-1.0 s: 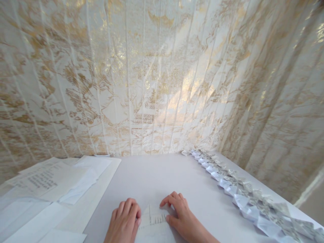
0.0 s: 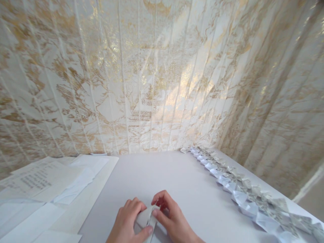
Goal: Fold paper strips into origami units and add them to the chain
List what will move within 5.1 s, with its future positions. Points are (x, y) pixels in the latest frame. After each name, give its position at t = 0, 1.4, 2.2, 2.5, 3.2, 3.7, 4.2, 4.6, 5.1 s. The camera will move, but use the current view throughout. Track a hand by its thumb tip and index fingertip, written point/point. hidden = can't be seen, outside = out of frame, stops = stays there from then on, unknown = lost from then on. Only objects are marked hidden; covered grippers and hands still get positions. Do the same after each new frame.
folded white printed paper: (147, 219) (150, 208) (150, 206) (149, 203) (147, 207) (145, 206) (145, 207) (150, 206) (145, 207)
left hand: (148, 226)/(146, 219) (139, 220)/(144, 222) (143, 213)/(146, 218) (142, 208)/(142, 214) (138, 210)/(138, 216) (137, 210)/(136, 214) (133, 210)/(141, 208) (131, 211)/(141, 210) (141, 211)/(143, 213)
right hand: (153, 213)/(154, 208) (165, 215)/(155, 214) (160, 209)/(156, 212) (158, 204)/(157, 207) (157, 205)/(157, 208) (157, 207)/(150, 205) (148, 217)/(144, 217) (174, 208)/(166, 211) (152, 210)/(148, 210)

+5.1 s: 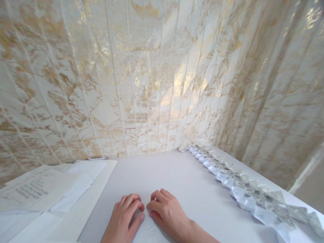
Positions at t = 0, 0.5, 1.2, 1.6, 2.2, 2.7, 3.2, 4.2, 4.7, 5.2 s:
folded white printed paper: (145, 208) (146, 209) (145, 204) (152, 210) (149, 208) (147, 210) (147, 211) (145, 210) (148, 214) (149, 209)
left hand: (140, 213)/(143, 215) (141, 213)/(145, 216) (146, 208)/(145, 199) (154, 219)/(153, 204) (144, 206)/(146, 203) (146, 207)/(142, 216) (145, 209)/(143, 212) (147, 209)/(143, 210) unknown
right hand: (152, 211)/(148, 211) (152, 211)/(147, 210) (154, 206)/(151, 211) (160, 214)/(146, 208) (152, 204)/(144, 202) (151, 204)/(152, 210) (152, 208)/(152, 209) (152, 213)/(149, 212) (151, 204)/(154, 215) (151, 203)/(154, 211)

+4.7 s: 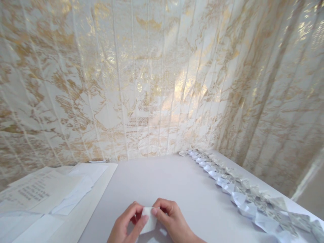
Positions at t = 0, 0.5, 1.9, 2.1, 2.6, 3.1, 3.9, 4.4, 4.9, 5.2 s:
folded white printed paper: (148, 219) (149, 214) (150, 210) (150, 210) (150, 208) (147, 208) (146, 206) (147, 213) stops
right hand: (151, 208)/(154, 220) (152, 207)/(154, 216) (151, 211)/(154, 213) (152, 207)/(156, 213) (154, 206)/(151, 205) (152, 219)/(148, 212) (151, 217)/(148, 206) (152, 212)/(155, 214) (151, 214)/(155, 213) (151, 215)/(155, 216)

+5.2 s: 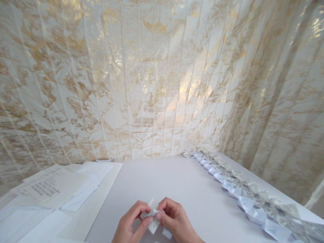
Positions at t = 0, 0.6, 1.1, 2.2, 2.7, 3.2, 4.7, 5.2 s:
folded white printed paper: (153, 215) (152, 215) (153, 214) (152, 208) (159, 208) (149, 211) (153, 215) (153, 217)
left hand: (153, 216)/(151, 220) (151, 213)/(147, 222) (149, 209)/(145, 209) unknown
right hand: (156, 215)/(160, 217) (158, 210)/(160, 214) (158, 209)/(163, 208) (159, 203)/(161, 212) (158, 212)/(162, 214) (158, 227)/(149, 209) (155, 212)/(158, 211) (154, 214)/(154, 210)

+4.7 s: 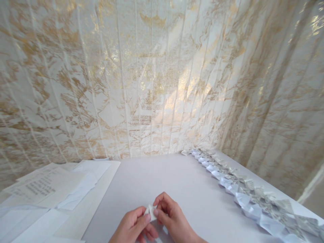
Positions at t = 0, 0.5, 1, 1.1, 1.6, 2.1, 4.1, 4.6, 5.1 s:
folded white printed paper: (150, 213) (151, 214) (149, 213) (149, 209) (148, 207) (150, 210) (151, 222) (153, 224) (152, 218)
left hand: (152, 211)/(153, 223) (153, 210)/(153, 226) (154, 212)/(152, 223) (154, 216)/(153, 216) (151, 212)/(149, 207) (151, 212)/(150, 208) unknown
right hand: (153, 209)/(155, 208) (152, 212)/(151, 207) (153, 208)/(153, 211) (156, 204)/(155, 208) (149, 220)/(149, 209) (150, 221)/(150, 206) (151, 210)/(155, 218) (152, 212)/(157, 216) (155, 210)/(153, 207)

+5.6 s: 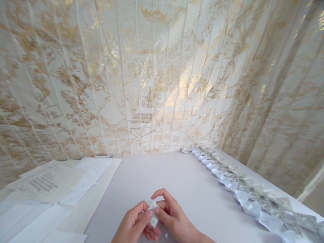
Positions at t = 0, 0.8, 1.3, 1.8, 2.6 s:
folded white printed paper: (153, 213) (152, 205) (153, 209) (152, 213) (156, 217)
left hand: (155, 209)/(151, 220) (150, 210)/(148, 203) (151, 209)/(148, 215) (151, 208)/(145, 214) (155, 212)/(146, 228)
right hand: (156, 209)/(153, 203) (156, 210)/(156, 205) (156, 206)/(158, 210) (155, 207)/(156, 202) (157, 205)/(152, 203)

